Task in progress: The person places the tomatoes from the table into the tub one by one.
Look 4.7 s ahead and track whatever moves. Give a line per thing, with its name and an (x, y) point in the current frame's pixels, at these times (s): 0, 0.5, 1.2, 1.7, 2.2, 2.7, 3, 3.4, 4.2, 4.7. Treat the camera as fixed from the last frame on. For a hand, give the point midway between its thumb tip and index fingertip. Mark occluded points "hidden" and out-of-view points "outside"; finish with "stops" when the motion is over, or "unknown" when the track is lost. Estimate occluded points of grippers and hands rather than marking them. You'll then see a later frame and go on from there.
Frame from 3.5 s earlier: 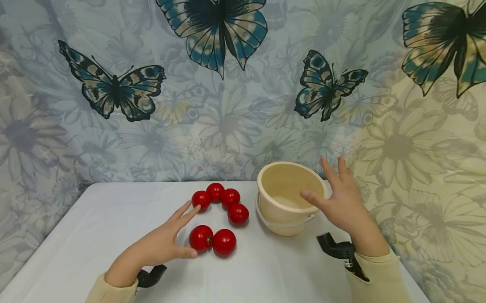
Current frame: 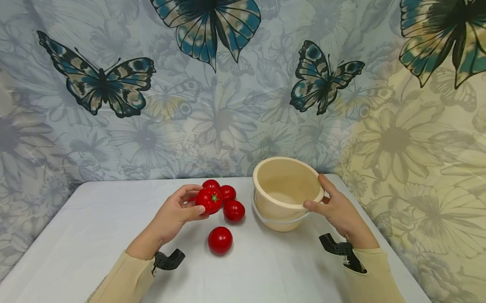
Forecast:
red tomato: (209, 200) (230, 180) (257, 171) (267, 172) (277, 199) hidden hidden hidden hidden hidden
left hand: (211, 198) (233, 177) (262, 167) (268, 165) (264, 165) (225, 207) (212, 225) (216, 231) (214, 234) (218, 234)

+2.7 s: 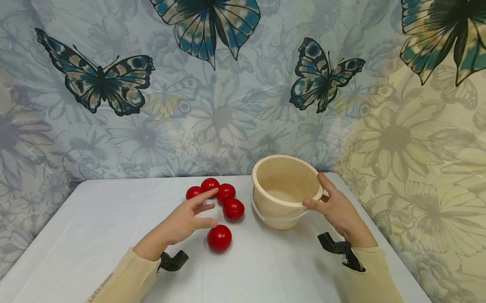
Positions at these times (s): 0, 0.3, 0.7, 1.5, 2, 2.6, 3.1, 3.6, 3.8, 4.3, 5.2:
red tomato: (219, 238) (219, 238) (219, 238) (219, 238) (219, 238) (220, 238) (223, 238) (224, 238) (223, 238) (217, 233) (208, 198)
left hand: (224, 205) (211, 223) (216, 229) (213, 232) (218, 232) (225, 234) (232, 234) (234, 235) (233, 235) (226, 230) (214, 191)

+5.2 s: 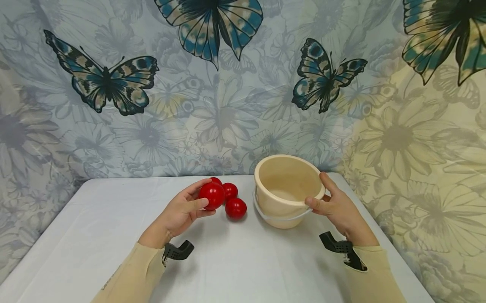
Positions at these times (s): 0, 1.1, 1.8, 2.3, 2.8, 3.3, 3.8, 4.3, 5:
red tomato: (211, 196) (262, 166) (277, 173) (283, 188) (284, 193) stops
left hand: (217, 190) (271, 160) (288, 167) (285, 167) (280, 169) (247, 179) (200, 190) (181, 202) (180, 208)

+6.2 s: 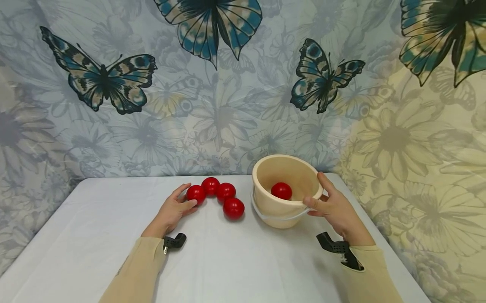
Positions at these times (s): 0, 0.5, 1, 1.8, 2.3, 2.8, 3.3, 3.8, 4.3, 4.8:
red tomato: (196, 195) (195, 194) (195, 195) (197, 204) (199, 207) (197, 205) (197, 205) (196, 206) (208, 197) (224, 184)
left hand: (199, 193) (202, 191) (200, 192) (202, 199) (204, 202) (201, 201) (201, 201) (201, 201) (210, 191) (227, 177)

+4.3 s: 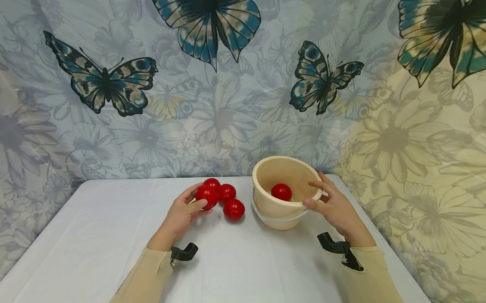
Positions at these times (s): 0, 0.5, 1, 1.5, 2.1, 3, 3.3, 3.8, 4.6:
red tomato: (207, 197) (221, 183) (243, 167) (267, 167) (273, 172) hidden hidden hidden hidden
left hand: (210, 192) (227, 178) (250, 161) (274, 161) (281, 166) (280, 167) (284, 172) (285, 193) (218, 200)

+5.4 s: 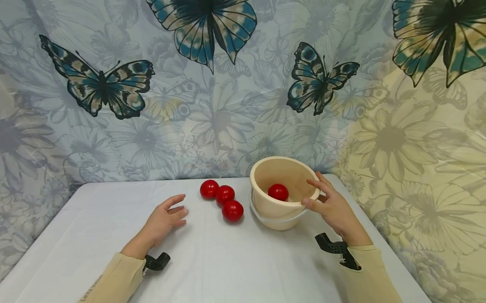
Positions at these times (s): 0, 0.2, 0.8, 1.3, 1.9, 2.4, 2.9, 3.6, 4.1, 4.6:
red tomato: (210, 189) (210, 189) (210, 189) (210, 189) (209, 189) (209, 189) (207, 191) (202, 192) stops
left hand: (192, 204) (192, 208) (196, 202) (206, 192) (213, 187) (216, 187) (212, 188) (206, 190) stops

